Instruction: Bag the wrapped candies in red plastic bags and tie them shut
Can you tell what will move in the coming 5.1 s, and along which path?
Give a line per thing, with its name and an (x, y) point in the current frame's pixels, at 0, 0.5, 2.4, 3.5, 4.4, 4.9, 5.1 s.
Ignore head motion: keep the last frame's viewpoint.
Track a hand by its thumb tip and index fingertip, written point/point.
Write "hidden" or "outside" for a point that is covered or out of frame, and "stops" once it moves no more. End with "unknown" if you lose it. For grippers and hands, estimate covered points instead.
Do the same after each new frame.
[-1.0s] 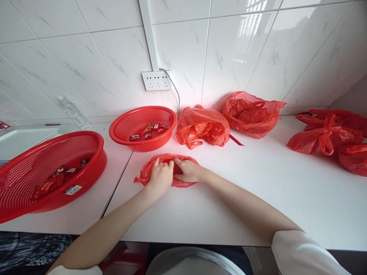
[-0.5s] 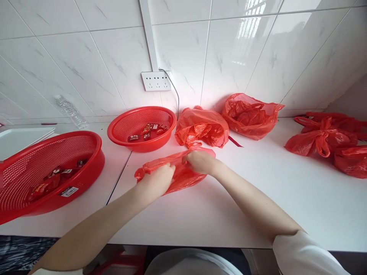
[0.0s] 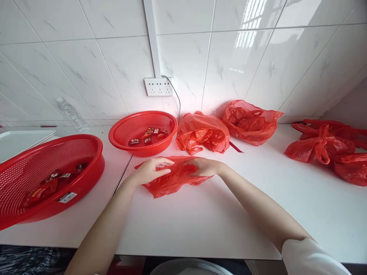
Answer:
red plastic colander basket: (143, 133) (143, 133) (169, 98) (105, 99) (32, 180) (43, 174) (43, 174)
red plastic colander basket: (49, 178) (49, 178) (49, 178) (106, 154) (139, 125) stops
red plastic bag: (175, 176) (161, 177) (171, 171) (169, 171) (169, 171) (165, 172) (171, 171)
left hand: (170, 172)/(174, 164) (137, 180)/(124, 171) (142, 152)/(141, 151) (123, 151)/(117, 153) (139, 154)/(126, 142) (148, 167)/(140, 173) (149, 169)/(142, 167)

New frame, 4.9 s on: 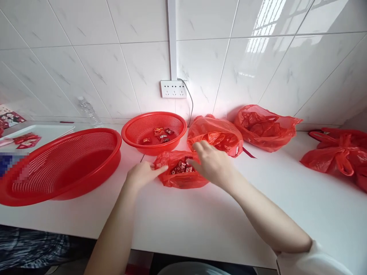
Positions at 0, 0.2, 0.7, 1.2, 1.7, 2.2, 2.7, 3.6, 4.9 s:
red plastic bag: (182, 170) (187, 170) (200, 151) (201, 153) (207, 146) (223, 161) (203, 161) (220, 144) (220, 163)
left hand: (162, 165)/(154, 170) (162, 167)/(155, 164) (161, 120)/(152, 111) (186, 145)/(182, 140) (173, 119)/(180, 127) (219, 156)/(220, 148) (194, 133)/(202, 145) (191, 131)/(197, 132) (195, 156)/(194, 149)
right hand: (189, 161)/(192, 156) (219, 164)/(220, 163) (229, 134)/(228, 141) (218, 134)/(223, 143) (230, 120)/(230, 126) (206, 148)/(200, 151) (215, 144)/(213, 145) (201, 154)/(203, 153) (209, 172)/(199, 152)

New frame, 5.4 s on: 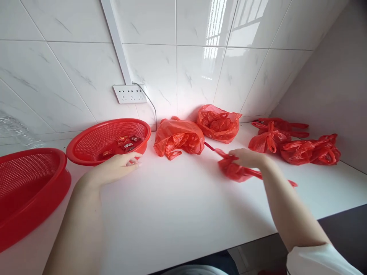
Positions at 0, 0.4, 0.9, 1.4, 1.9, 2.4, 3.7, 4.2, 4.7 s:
red plastic bag: (236, 168) (279, 162) stops
red plastic bag: hidden hidden (176, 147) (158, 160) (157, 152) (160, 168) (166, 184) (164, 178) (160, 187)
left hand: (141, 163)/(143, 158) (144, 167)/(144, 161) (152, 171)/(152, 163) (163, 152)/(163, 150) (149, 150)/(150, 143) (157, 161)/(154, 139) (158, 168)/(165, 172) (148, 194)/(157, 176) (150, 195)/(160, 187)

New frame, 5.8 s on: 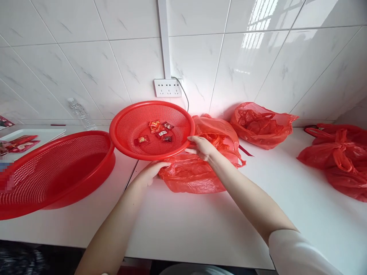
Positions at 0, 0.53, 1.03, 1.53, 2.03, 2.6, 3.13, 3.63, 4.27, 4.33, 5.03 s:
red plastic colander basket: (56, 173) (56, 173) (56, 173) (56, 173) (56, 173) (56, 172) (106, 149) (127, 141) (152, 131) stops
red plastic colander basket: (153, 131) (198, 112) (195, 112) (187, 117) (219, 69) (222, 100) (184, 111) (21, 211) (45, 185) (61, 179) (61, 179)
red plastic bag: (194, 174) (193, 172) (189, 171) (188, 171) (187, 171) (187, 173) (187, 173) (187, 173) (187, 173) (187, 173) (190, 162)
left hand: (173, 164)/(173, 163) (166, 161)/(167, 160) (157, 155)/(156, 149) unknown
right hand: (188, 138)/(186, 138) (236, 128)/(232, 126) (245, 130)/(240, 127) (249, 139)/(243, 136) (271, 118)/(272, 119) (258, 117)/(256, 118) (229, 129)/(222, 126) (103, 195)/(104, 192) (102, 191)/(103, 184) (112, 194)/(111, 187) (225, 140)/(226, 136)

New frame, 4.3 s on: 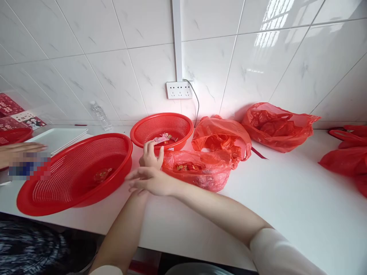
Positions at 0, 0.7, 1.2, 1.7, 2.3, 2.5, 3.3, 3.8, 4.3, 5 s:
red plastic bag: (198, 170) (202, 159) (210, 151) (204, 167) (209, 170) (217, 167) (209, 162) (213, 175) (206, 161) (199, 171)
left hand: (162, 148)/(158, 144) (167, 142)/(166, 146) (199, 125)/(196, 109) (214, 132)/(215, 147) (215, 145)/(207, 156) (212, 151)/(211, 157) (190, 131)/(191, 141) (205, 153)/(208, 144) (206, 138)/(206, 131) (210, 137)/(215, 146)
right hand: (131, 185)/(129, 179) (238, 139)/(238, 135) (251, 119)/(251, 110) (223, 142)/(217, 137) (225, 143)/(220, 142) (221, 137)/(211, 128) (241, 135)/(235, 140) (207, 167)/(200, 156) (229, 129)/(224, 135) (230, 149)/(227, 144)

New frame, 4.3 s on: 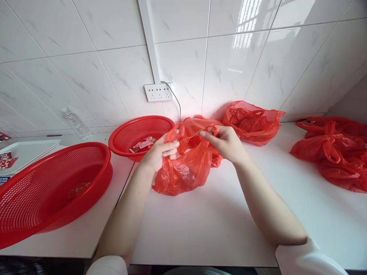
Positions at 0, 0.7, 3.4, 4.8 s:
red plastic bag: (183, 167) (176, 178) (351, 170) (351, 170)
red plastic bag: hidden hidden (205, 151) (178, 146)
left hand: (180, 143)/(181, 136) (185, 143)/(192, 150) (172, 178)/(171, 182) (160, 135)/(161, 135)
right hand: (201, 133)/(199, 139) (200, 154)/(199, 148) (308, 130)/(304, 131) (210, 133)/(209, 134)

